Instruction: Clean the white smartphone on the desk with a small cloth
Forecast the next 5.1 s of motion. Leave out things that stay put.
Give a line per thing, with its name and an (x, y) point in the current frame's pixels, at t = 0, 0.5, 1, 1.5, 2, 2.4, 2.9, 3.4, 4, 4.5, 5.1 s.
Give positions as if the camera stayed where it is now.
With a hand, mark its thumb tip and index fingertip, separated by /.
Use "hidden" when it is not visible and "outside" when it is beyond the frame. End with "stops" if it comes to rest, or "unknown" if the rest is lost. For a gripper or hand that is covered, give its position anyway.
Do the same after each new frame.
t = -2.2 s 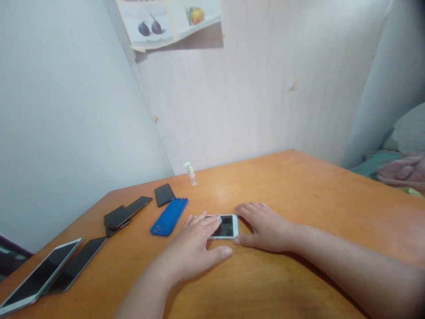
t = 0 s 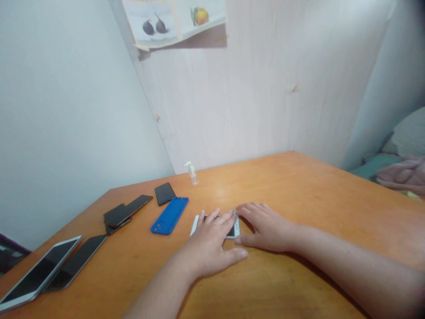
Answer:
small grey-white cloth: (234, 214) (218, 215) (205, 216) (206, 216) (202, 220) (209, 223) (204, 223) (211, 226) (218, 230) (202, 228) (201, 214)
left hand: (246, 256)/(239, 216) (233, 253)/(225, 219) (224, 248)/(215, 221) (225, 250)/(214, 219) (223, 249)/(213, 228) (228, 252)/(218, 240) (223, 248)/(213, 242) (229, 254)/(219, 244) (236, 265)/(227, 248) (220, 247)/(206, 248) (215, 241)/(207, 230)

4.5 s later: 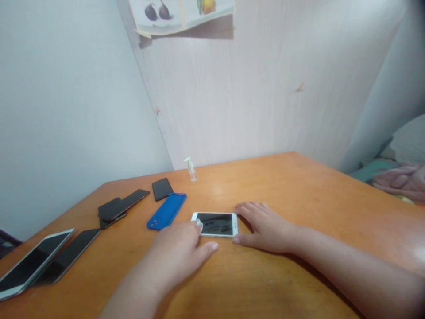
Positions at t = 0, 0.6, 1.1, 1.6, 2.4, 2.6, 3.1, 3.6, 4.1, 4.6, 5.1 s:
small grey-white cloth: (199, 225) (198, 211) (200, 216) (206, 227) (216, 223) (219, 220) (222, 212) (226, 214) (227, 221) (229, 216) (211, 214)
left hand: (217, 246)/(202, 246) (211, 239)/(204, 227) (215, 239)/(207, 229) (221, 242)/(212, 239) (229, 240)/(220, 233) (231, 242)/(223, 226) (234, 245)/(228, 216) (238, 248)/(232, 220) (239, 245)/(233, 224) (242, 248)/(235, 223) (225, 236)/(215, 214)

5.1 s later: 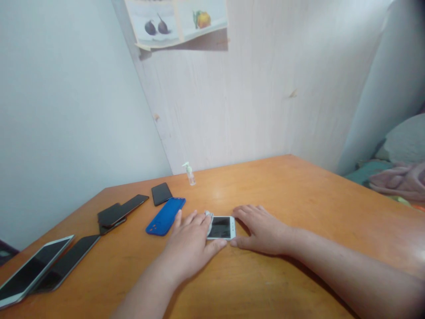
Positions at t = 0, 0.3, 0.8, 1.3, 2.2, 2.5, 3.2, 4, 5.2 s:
small grey-white cloth: (209, 218) (212, 216) (213, 222) (200, 223) (219, 228) (212, 232) (226, 231) (209, 219) (233, 229)
left hand: (224, 240)/(213, 218) (229, 249)/(216, 220) (230, 260)/(218, 227) (222, 254)/(209, 229) (233, 268)/(228, 233) (227, 262)/(218, 246) (239, 275)/(233, 239) (221, 249)/(217, 224) (249, 265)/(241, 240)

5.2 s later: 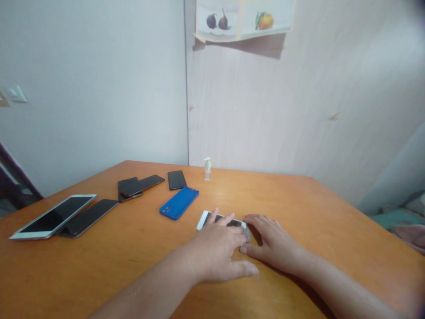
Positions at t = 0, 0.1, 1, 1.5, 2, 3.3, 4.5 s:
small grey-white cloth: (246, 234) (244, 226) (211, 211) (210, 215) (207, 211) (206, 219) (226, 230)
left hand: (260, 274)/(252, 247) (257, 266)/(250, 230) (228, 234)/(216, 214) (221, 243)/(215, 223) (217, 239)/(210, 212) (212, 257)/(209, 222) (226, 291)/(230, 235)

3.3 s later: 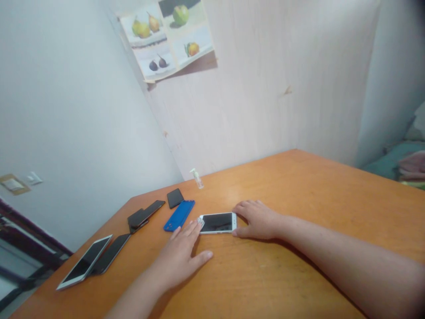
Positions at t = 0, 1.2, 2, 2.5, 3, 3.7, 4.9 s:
small grey-white cloth: (201, 222) (216, 225) (234, 222) (225, 218) (205, 215) (222, 210) (214, 215)
left hand: (211, 251)/(206, 224) (223, 273)/(221, 228) (243, 267)/(238, 224) (237, 256)/(229, 220) (219, 240)/(211, 217) (236, 237)/(228, 213) (212, 214)/(217, 214)

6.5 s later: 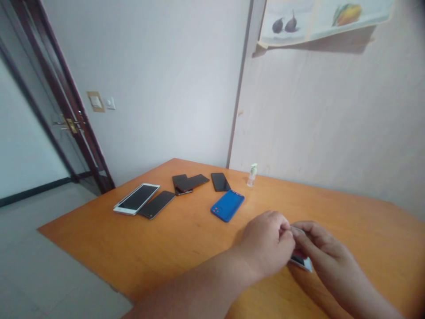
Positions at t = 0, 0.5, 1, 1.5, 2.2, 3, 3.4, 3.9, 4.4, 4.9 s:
small grey-white cloth: (295, 232) (293, 234) (288, 225) (304, 222) (304, 223) hidden hidden hidden hidden hidden
white smartphone: (297, 260) (297, 260) (297, 260) (281, 242) (280, 234) (277, 234) (279, 234) (281, 233) (281, 232) (276, 235)
left hand: (291, 235)/(292, 237) (296, 238)/(290, 232) (288, 227)/(279, 220) (271, 226)/(271, 212) (273, 248)/(266, 228) (275, 253)/(263, 232) (278, 253)/(264, 232) (279, 252)/(264, 233) (277, 250)/(264, 232) (275, 252)/(267, 226)
right hand: (293, 230)/(290, 235) (295, 232)/(289, 233) (289, 235)/(282, 216) (305, 218)/(300, 216) (307, 218)/(301, 223) (294, 240)/(282, 237) (284, 247)/(273, 239) (278, 249)/(267, 233) (277, 246)/(267, 230) (278, 237)/(268, 223)

